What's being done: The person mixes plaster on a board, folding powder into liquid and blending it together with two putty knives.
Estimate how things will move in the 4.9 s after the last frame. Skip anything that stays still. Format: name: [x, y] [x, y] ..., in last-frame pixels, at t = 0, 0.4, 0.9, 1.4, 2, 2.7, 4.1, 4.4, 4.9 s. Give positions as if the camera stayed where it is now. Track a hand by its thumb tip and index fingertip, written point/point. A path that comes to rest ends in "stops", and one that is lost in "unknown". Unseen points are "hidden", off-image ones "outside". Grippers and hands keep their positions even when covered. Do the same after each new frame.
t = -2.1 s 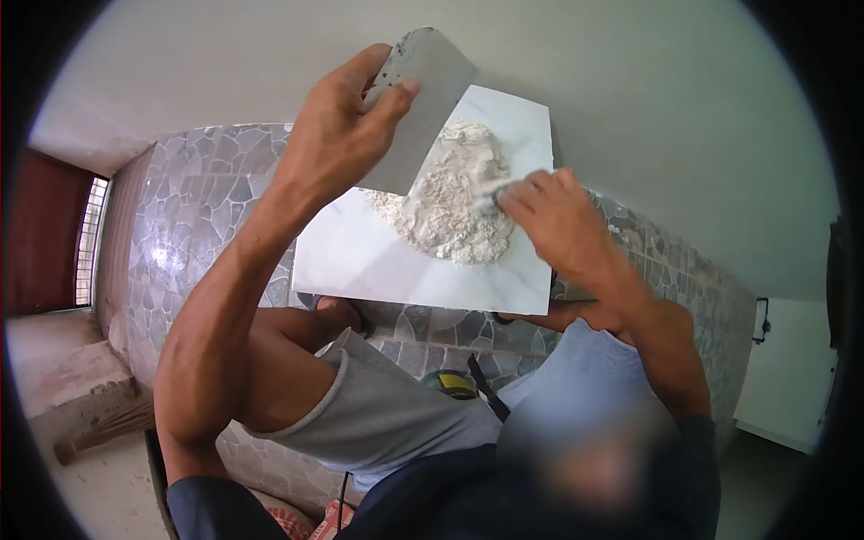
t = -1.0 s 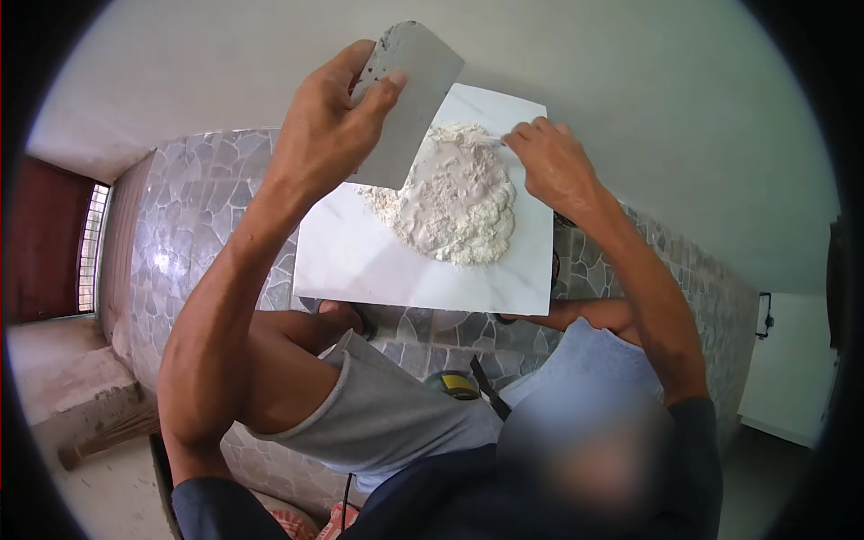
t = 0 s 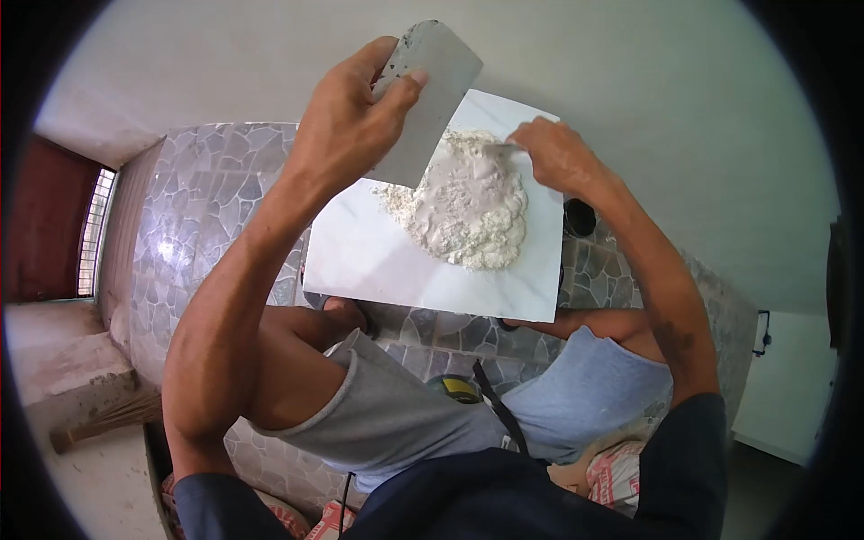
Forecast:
gray putty knife: [421, 103] [420, 99] [402, 87] [387, 88] [402, 107] [455, 132] [420, 109] [447, 134] [524, 144]
shiny dark steel putty knife: [501, 147] [488, 133] [445, 165] [434, 203] [512, 243] [516, 215] [476, 170] [523, 183] [527, 195]
pile of white plaster: [459, 201] [459, 201] [449, 204] [430, 205] [455, 203] [476, 211] [467, 205] [474, 211] [447, 182]
left hand: [420, 77]/[412, 69] [417, 74]/[409, 65] [398, 59]/[387, 48] [378, 60]/[373, 48] [399, 76]/[391, 70] [455, 106]/[441, 89] [420, 86]/[409, 76] [445, 108]/[430, 90] [518, 168]/[503, 149]
right hand: [531, 155]/[515, 148] [524, 144]/[507, 136] [485, 169]/[463, 166] [466, 204]/[462, 202] [529, 264]/[513, 242] [559, 233]/[536, 212] [514, 185]/[496, 177] [530, 182]/[528, 180] [527, 183]/[522, 188]

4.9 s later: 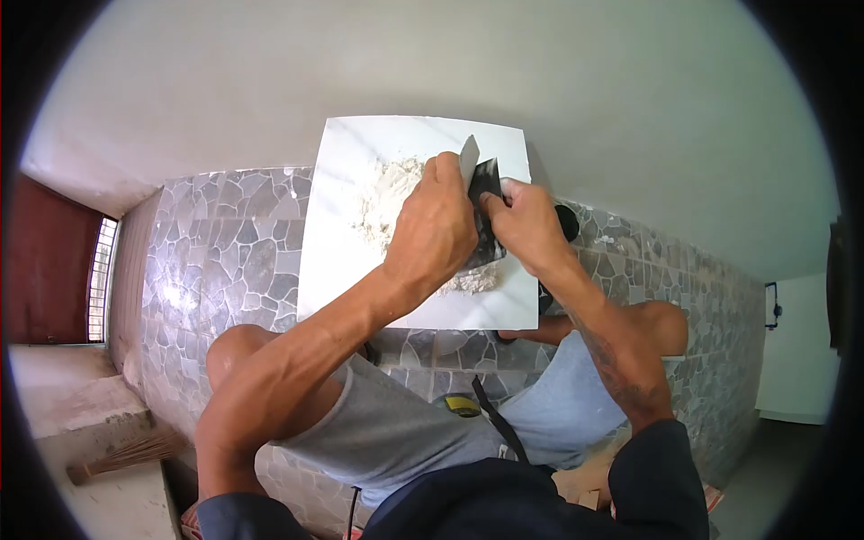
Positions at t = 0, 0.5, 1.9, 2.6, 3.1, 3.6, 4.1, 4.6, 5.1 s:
gray putty knife: [467, 165] [464, 172] [427, 178] [427, 180] [445, 183] [474, 203] [437, 175] [453, 204] [431, 162]
shiny dark steel putty knife: [486, 211] [537, 228] [484, 192] [540, 260] [489, 293] [486, 238] [465, 303] [450, 255] [532, 251]
pile of white plaster: [402, 211] [402, 211] [446, 235] [443, 236] [443, 240] [416, 215] [437, 235] [419, 226] [438, 222]
left hand: [464, 187]/[449, 173] [455, 188]/[446, 169] [411, 180]/[410, 160] [418, 181]/[414, 166] [439, 187]/[437, 167] [463, 217]/[461, 197] [433, 176]/[429, 159] [442, 209]/[443, 189] [423, 168]/[417, 153]
right hand: [483, 199]/[482, 205] [554, 213]/[548, 213] [519, 210]/[495, 199] [557, 258]/[555, 260] [508, 290]/[506, 287] [494, 229]/[488, 227] [478, 308]/[477, 302] [462, 246]/[458, 241] [548, 247]/[543, 240]

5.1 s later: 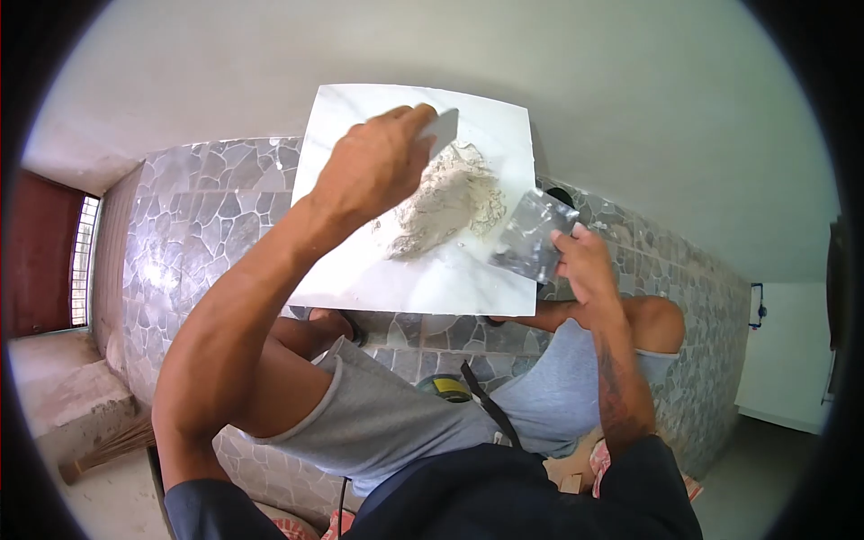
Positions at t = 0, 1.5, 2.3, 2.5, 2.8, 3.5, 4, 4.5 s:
gray putty knife: [439, 135] [360, 134] [436, 140] [420, 151] [467, 196] [436, 220] [479, 235] [488, 236]
shiny dark steel putty knife: [535, 235] [492, 162] [484, 157] [508, 122] [391, 83] [336, 233] [393, 197] [420, 106]
pile of white plaster: [443, 201] [421, 191] [403, 192] [403, 192] [403, 192] [388, 205] [384, 195] [395, 182]
left hand: [431, 141]/[424, 124] [346, 97]/[335, 104] [434, 130]/[416, 123] [415, 130]/[401, 121] [436, 240]/[453, 211] [460, 259]/[463, 235] [458, 287]/[466, 259] [459, 287]/[472, 257]
right hand: [552, 233]/[547, 225] [507, 147]/[501, 148] [498, 144]/[490, 142] [532, 106]/[528, 107] [414, 55]/[390, 52] [319, 205]/[318, 220] [419, 172]/[401, 176] [441, 80]/[417, 74]

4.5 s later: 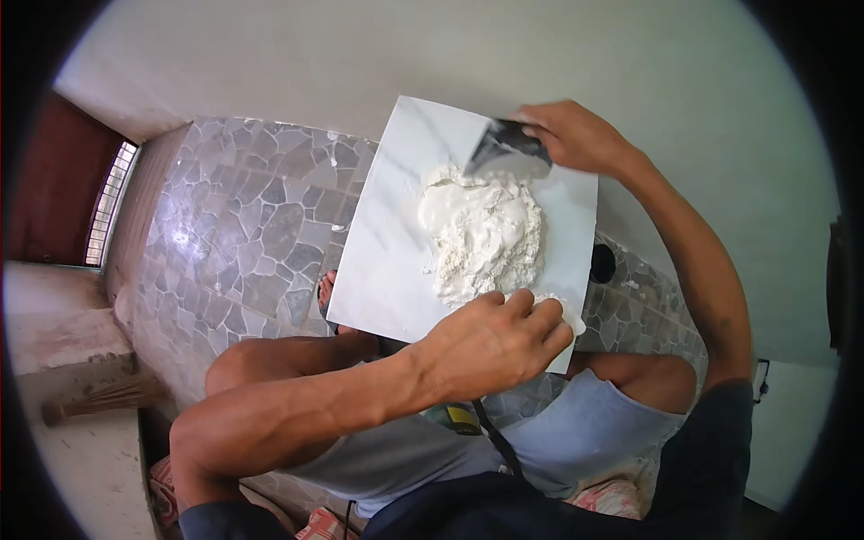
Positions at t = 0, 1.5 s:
gray putty knife: [560, 310] [456, 180]
shiny dark steel putty knife: [510, 153] [547, 190]
pile of white plaster: [482, 235] [513, 247]
left hand: [522, 352]/[542, 327] [454, 144]/[436, 135]
right hand: [538, 131]/[514, 118] [584, 189]/[570, 174]

